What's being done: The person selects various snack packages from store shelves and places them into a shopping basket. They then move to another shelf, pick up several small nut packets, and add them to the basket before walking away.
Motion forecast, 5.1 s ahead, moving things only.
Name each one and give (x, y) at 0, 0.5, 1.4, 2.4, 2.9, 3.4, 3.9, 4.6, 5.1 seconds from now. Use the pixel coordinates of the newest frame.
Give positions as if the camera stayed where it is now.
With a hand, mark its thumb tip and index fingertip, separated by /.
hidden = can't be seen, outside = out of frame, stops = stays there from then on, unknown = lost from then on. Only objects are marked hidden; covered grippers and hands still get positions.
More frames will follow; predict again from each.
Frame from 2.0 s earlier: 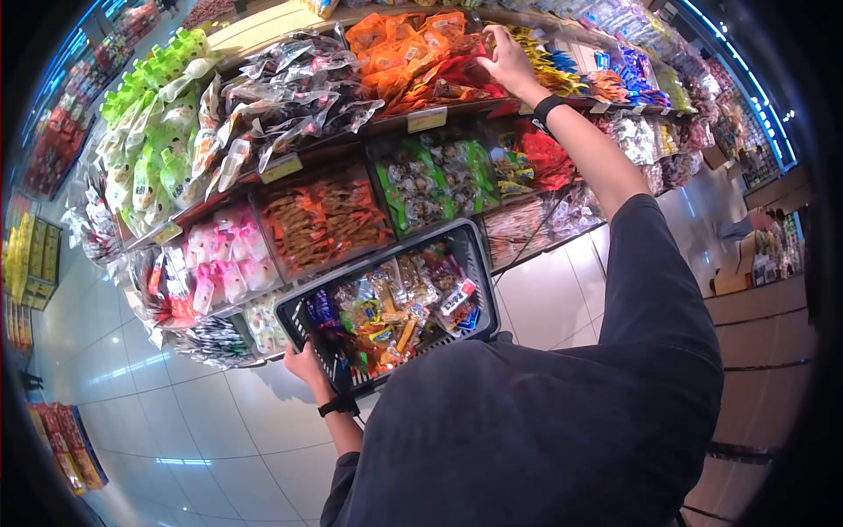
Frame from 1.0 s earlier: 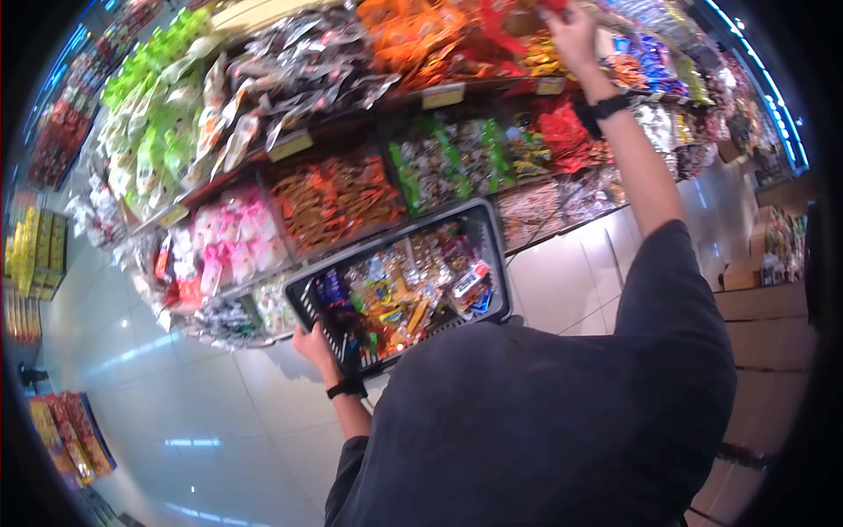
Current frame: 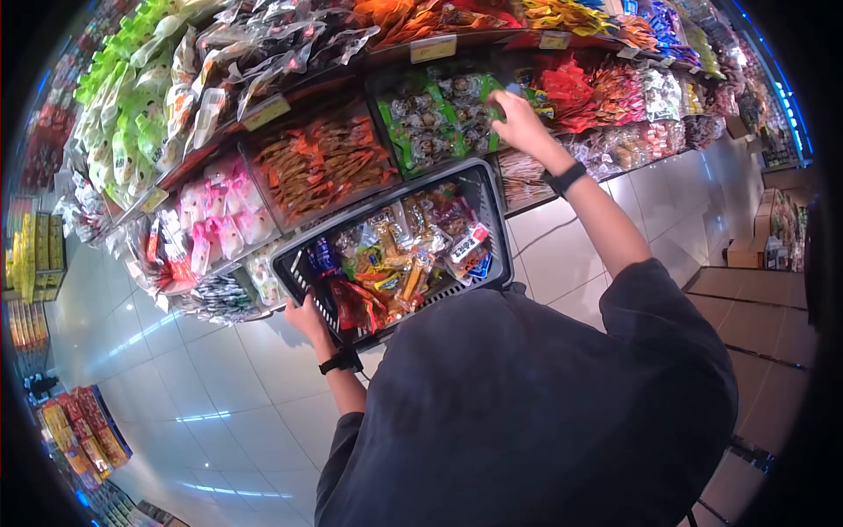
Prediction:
grey shopping basket: (393, 254) (391, 255) (392, 256) (391, 267) (392, 255) (392, 255) (388, 256) (406, 258) (419, 315)
green-edged clear snack packets: (472, 105) (472, 105) (475, 96) (347, 260) stops
green-edged clear snack packets: hidden hidden hidden hidden (432, 113) (428, 112) (273, 280) stops
left hand: (310, 289)/(305, 290) (311, 292)/(304, 292) (309, 291)/(303, 290) (310, 288)/(303, 288) (309, 292)/(302, 293) (311, 291)/(304, 292) (310, 290)/(303, 291) (313, 296)/(309, 292) (338, 355)/(334, 352)
right hand: (491, 119)/(488, 100) (476, 126)/(457, 79) (477, 99)/(465, 77) (416, 183)/(410, 176) (429, 117)/(417, 87) (432, 121)/(429, 90) (409, 258)/(387, 217) (491, 227)/(505, 202) (504, 279)/(508, 257)

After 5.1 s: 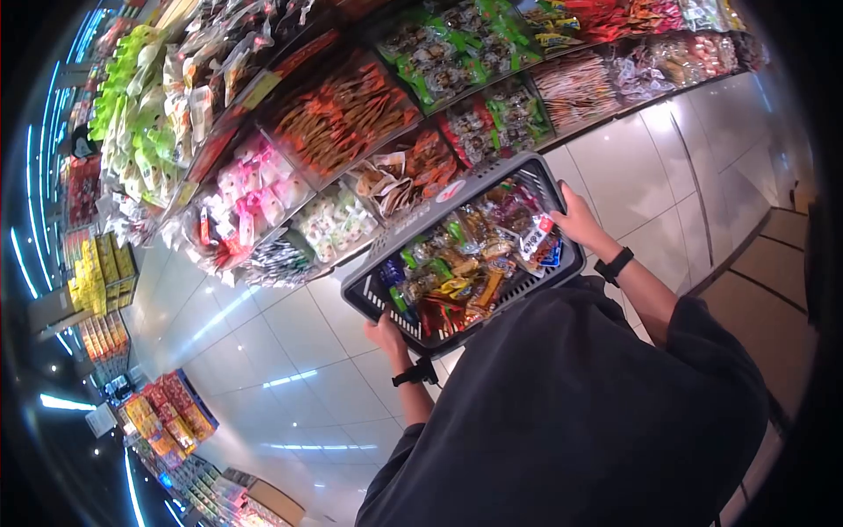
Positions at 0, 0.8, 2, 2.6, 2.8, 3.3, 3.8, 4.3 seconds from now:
grey shopping basket: (464, 257) (403, 292) (320, 266) stops
clear dark snack packet with white label: hidden hidden hidden (221, 82) (229, 79) (246, 65) (249, 61) (220, 67)
left hand: (386, 305)/(382, 303) (338, 336)/(337, 332) (268, 296)/(266, 298) stops
right hand: (553, 212)/(556, 187) (493, 244)/(497, 221) (384, 231)/(391, 212) (236, 80)/(201, 76) (238, 76)/(208, 76) (241, 74)/(218, 75) (226, 74)/(208, 80) (196, 107)/(184, 112)

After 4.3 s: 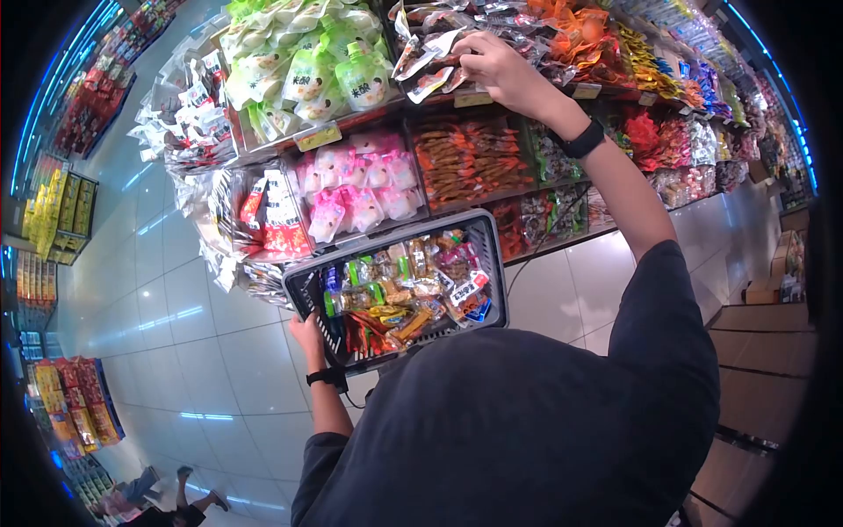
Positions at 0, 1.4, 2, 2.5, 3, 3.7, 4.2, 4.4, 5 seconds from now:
clear dark snack packet with white label: (454, 55) (413, 252) stops
clear dark snack packet with white label: hidden (437, 183) (407, 281) stops
clear dark snack packet: hidden hidden (485, 61) (416, 326) stops
orange snack packets: hidden hidden hidden (510, 224) (510, 224) (507, 224) (510, 232) (511, 233) (538, 227)
right hand: (474, 72)/(460, 65) (465, 165)/(460, 146) (507, 63)/(497, 58) (453, 266)/(449, 251) (516, 240)/(520, 239) (512, 230)/(512, 236) (514, 239)/(512, 240) (513, 241)/(513, 241) (550, 243)/(549, 235)

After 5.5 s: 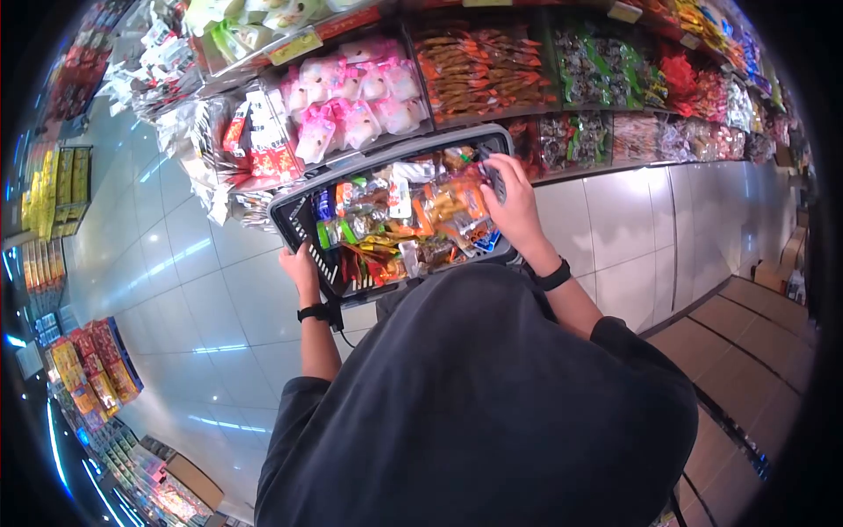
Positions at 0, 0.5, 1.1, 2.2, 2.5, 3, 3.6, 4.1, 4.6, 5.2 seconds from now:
pink jelly pouches: (399, 113) (399, 113) (381, 85) (329, 102) (367, 205) (407, 254) stops
pink jelly pouch: hidden hidden hidden hidden (366, 59) (364, 57) (334, 121) (363, 236) stops
right hand: (488, 186)/(492, 163) (408, 99)/(398, 77) (394, 91)/(389, 57) (333, 110)/(317, 86) (390, 209)/(357, 182) (384, 82)/(363, 64) (373, 122)/(361, 114) (310, 15)/outside outside outside

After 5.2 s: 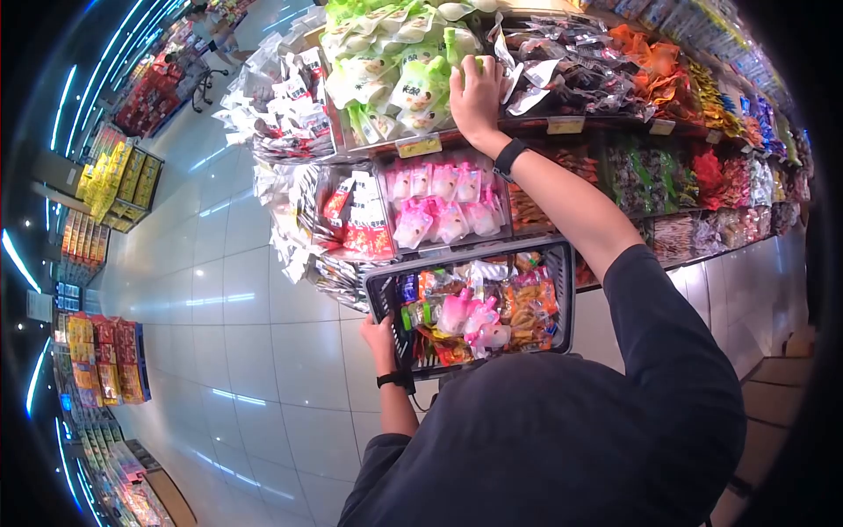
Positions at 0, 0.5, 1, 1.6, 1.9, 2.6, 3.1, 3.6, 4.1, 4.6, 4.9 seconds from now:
green jelly pouch: (469, 69) (473, 125) (480, 317) stops
green jelly pouch: (420, 84) (420, 84) (420, 84) (424, 80) (428, 101) (521, 270) stops
green jelly pouch: (421, 117) (421, 117) (421, 117) (421, 117) (421, 117) (421, 117) (471, 226) (476, 227) (429, 97) (429, 107) (429, 107)
right hand: (454, 72)/(463, 68) (479, 152)/(488, 145) (497, 286)/(481, 260) (425, 124)/(414, 82) (428, 127)/(417, 90) (528, 324)/(521, 292) (478, 236)/(468, 207) (469, 221)/(464, 213) (425, 67)/(437, 70) (431, 89)/(448, 77) (445, 118)/(441, 87)

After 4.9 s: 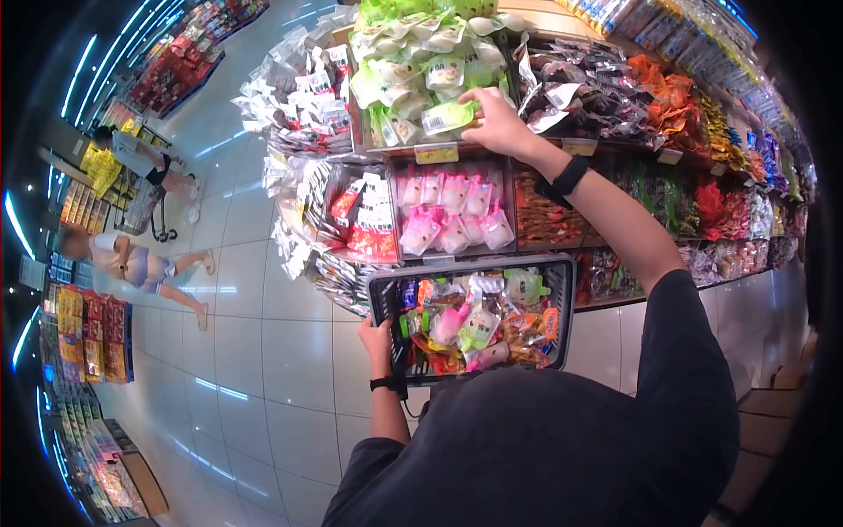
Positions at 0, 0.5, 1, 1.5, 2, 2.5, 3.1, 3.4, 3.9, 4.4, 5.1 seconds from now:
grey shopping basket: (470, 319) (471, 318) (470, 318) (470, 316) (469, 316) (469, 315) (469, 313) (467, 318) (478, 314) (462, 369) (378, 420)
green jelly pouch: (449, 117) (483, 64) (481, 70) (483, 70) (482, 74) (485, 80) (487, 81) (485, 80) (485, 80) (485, 80) hidden
left hand: (386, 315)/(379, 315) (389, 317)/(384, 318) (388, 317)/(383, 315) (388, 318)/(383, 315) (389, 318)/(384, 315) (390, 317)/(385, 314) (389, 317)/(385, 314) (390, 318)/(385, 315) (383, 318)/(374, 319) (368, 380)/(364, 377) (313, 433)/(312, 430)
right hand: (465, 129)/(464, 99) (494, 45)/(497, 40) (482, 53)/(480, 40) (480, 51)/(478, 42) (480, 59)/(479, 50) (481, 66)/(478, 55) (496, 85)/(494, 79) (553, 220)/(555, 200) (559, 314)/(568, 316) (542, 367)/(546, 359) (449, 402)/(452, 391)

